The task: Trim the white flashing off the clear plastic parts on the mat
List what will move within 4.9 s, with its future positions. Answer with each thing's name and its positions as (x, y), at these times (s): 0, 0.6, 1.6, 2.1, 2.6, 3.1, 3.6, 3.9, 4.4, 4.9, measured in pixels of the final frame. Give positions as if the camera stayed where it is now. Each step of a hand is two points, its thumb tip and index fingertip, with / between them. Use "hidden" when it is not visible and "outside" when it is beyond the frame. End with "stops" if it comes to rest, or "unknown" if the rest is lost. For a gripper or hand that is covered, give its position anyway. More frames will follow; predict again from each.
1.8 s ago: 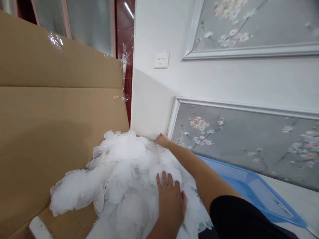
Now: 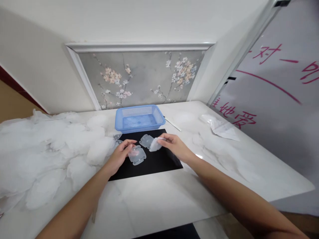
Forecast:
clear plastic part: (137, 155) (139, 154) (144, 155) (145, 155) (145, 153) (138, 151) (138, 151) (138, 151) (138, 152) (135, 148)
clear plastic part: (156, 144) (159, 144) (159, 165) (163, 165) (162, 164) (156, 151) (155, 152) (156, 152) (156, 152) (152, 145)
left hand: (134, 144)/(136, 143) (134, 147)/(138, 142) (145, 152)/(142, 148) (143, 148)/(140, 148) (136, 141)/(140, 143) (134, 145)/(139, 141) (126, 159)/(141, 145) (127, 157)/(141, 145) (129, 157)/(141, 146) (143, 149)/(147, 165)
right hand: (157, 140)/(158, 143) (161, 138)/(160, 139) (150, 152)/(152, 159) (152, 152)/(155, 159) (152, 151)/(154, 159) (164, 150)/(154, 141) (169, 152)/(154, 139) (168, 152)/(155, 141) (160, 152)/(156, 145) (159, 154)/(156, 158)

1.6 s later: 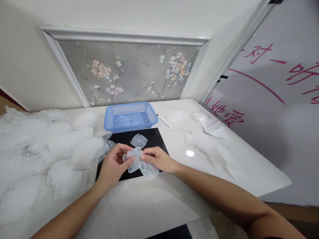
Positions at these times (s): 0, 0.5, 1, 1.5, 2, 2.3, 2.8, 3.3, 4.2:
clear plastic part: (134, 159) (135, 159) (135, 157) (129, 154) (128, 154) (128, 154) (129, 155) (125, 152) (125, 152)
clear plastic part: (150, 169) (154, 170) (153, 169) (147, 153) (147, 154) (147, 154) (147, 154) (143, 149) (148, 155)
left hand: (135, 156)/(132, 152) (132, 152)/(130, 151) (125, 145)/(130, 146) (124, 148)/(130, 144) (115, 163)/(132, 148) (116, 161)/(131, 147) (118, 161)/(132, 148) (133, 154)/(137, 170) outside
right hand: (140, 157)/(143, 163) (142, 156)/(145, 163) (143, 155)/(145, 162) (156, 153)/(145, 143) (161, 154)/(146, 141) (159, 154)/(146, 143) (152, 154)/(147, 147) (150, 158)/(147, 163) (155, 164)/(149, 171)

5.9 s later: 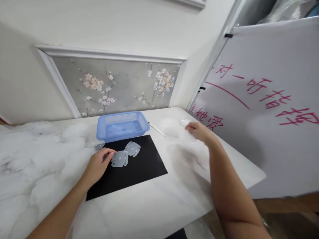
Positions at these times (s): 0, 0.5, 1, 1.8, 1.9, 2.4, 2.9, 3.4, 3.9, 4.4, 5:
clear plastic part: (120, 159) (121, 160) (122, 168) (118, 160) (118, 159) (118, 160) (118, 161) (120, 157) (120, 157) (121, 158) (123, 122)
clear plastic part: (132, 149) (132, 150) (132, 151) (134, 153) (135, 152) (135, 154) (135, 154) (134, 148) (135, 148) (136, 154) (125, 120)
left hand: (114, 151)/(117, 153) (120, 162)/(119, 156) (120, 161)/(122, 157) (115, 163)/(118, 146) (115, 164)/(119, 146) (113, 170)/(119, 144) (118, 166)/(122, 150) (116, 151)/(117, 154) (116, 151)/(117, 147) (118, 155)/(120, 147) (102, 163)/(99, 150)
right hand: (187, 130)/(187, 132) (137, 152)/(137, 145) (136, 150)/(137, 149) (142, 157)/(133, 144) (144, 158)/(134, 143) (145, 160)/(133, 143) (143, 160)/(133, 145) (138, 149)/(136, 147) (138, 150)/(135, 150) (137, 145)/(136, 147) (126, 121)/(128, 116)

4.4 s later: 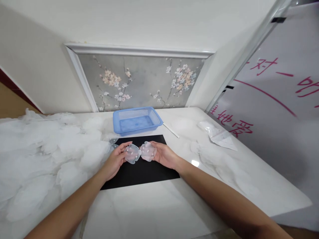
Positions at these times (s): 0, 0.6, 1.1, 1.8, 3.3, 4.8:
clear plastic part: (132, 153) (136, 118) (129, 126) stops
clear plastic part: (148, 151) (138, 116) (128, 124) stops
bunch of clear plastic parts: hidden hidden (103, 152) (129, 159) (118, 153) (118, 153)
clear plastic part: hidden hidden hidden hidden (156, 158) (163, 145)
left hand: (130, 151)/(132, 142) (114, 155)/(112, 143) (112, 154)/(121, 146) (131, 159)/(130, 156) (126, 145)/(140, 149) (130, 148)/(141, 150)
right hand: (150, 143)/(148, 144) (140, 117)/(142, 112) (135, 140)/(132, 138) (143, 148)/(143, 143) (159, 152)/(155, 150) (161, 143)/(157, 140)

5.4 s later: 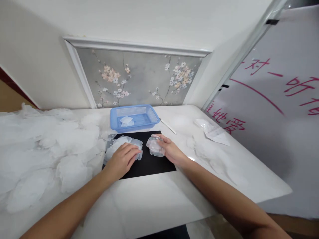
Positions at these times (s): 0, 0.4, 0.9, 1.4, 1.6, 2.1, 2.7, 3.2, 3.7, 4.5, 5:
clear plastic part: (156, 147) (157, 146) (156, 148) (152, 149) (151, 150) (152, 150) (153, 152) (159, 153) (153, 151) (164, 160) (166, 156)
clear plastic part: hidden hidden (140, 152) (141, 153) (148, 146) (150, 146) (152, 149) (159, 151) hidden hidden hidden
clear plastic part: hidden hidden (140, 162) (140, 162) (140, 162) (135, 152) (136, 148) (136, 149) (138, 154) (144, 148) (151, 155)
left hand: (139, 155)/(142, 153) (136, 150)/(136, 151) (137, 145)/(135, 151) (137, 147)/(138, 150) (141, 153)/(140, 152) (131, 148)/(131, 150) (129, 148)/(133, 144) (125, 142)/(133, 143) (142, 160)/(140, 150) (128, 152)/(132, 148) (133, 155)/(131, 156)
right hand: (155, 139)/(152, 136) (158, 134)/(152, 137) (154, 141)/(150, 140) (148, 151)/(146, 150) (151, 143)/(157, 147) (154, 144)/(157, 142) (151, 151)/(150, 135) (157, 149)/(157, 145) (143, 152)/(147, 156) (150, 146)/(148, 150) (155, 148)/(149, 149)

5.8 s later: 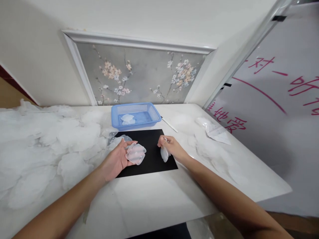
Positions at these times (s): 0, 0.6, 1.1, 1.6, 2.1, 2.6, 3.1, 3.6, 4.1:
clear plastic part: (164, 153) (159, 159) (161, 160) (163, 162) (171, 156) (171, 156) (170, 156) (168, 153) (155, 163)
clear plastic part: (136, 153) (137, 154) (137, 154) (148, 152) (151, 149) (151, 150) (152, 149) (163, 152) hidden
clear plastic part: hidden hidden hidden (129, 149) (136, 153) (139, 159) stops
left hand: (125, 138)/(136, 142) (120, 136)/(137, 141) (120, 136)/(137, 141) (132, 148)/(136, 143) (134, 150)/(135, 151) (136, 148)/(137, 150) (133, 144)/(136, 146) (137, 154)/(136, 148) (135, 157)/(136, 148)
right hand: (156, 139)/(159, 147) (145, 160)/(144, 147) (148, 160)/(148, 151) (149, 148)/(151, 149) (155, 145)/(152, 142) (156, 145)/(153, 142) (155, 144)/(154, 141) (158, 141)/(159, 143) (152, 162)/(142, 160)

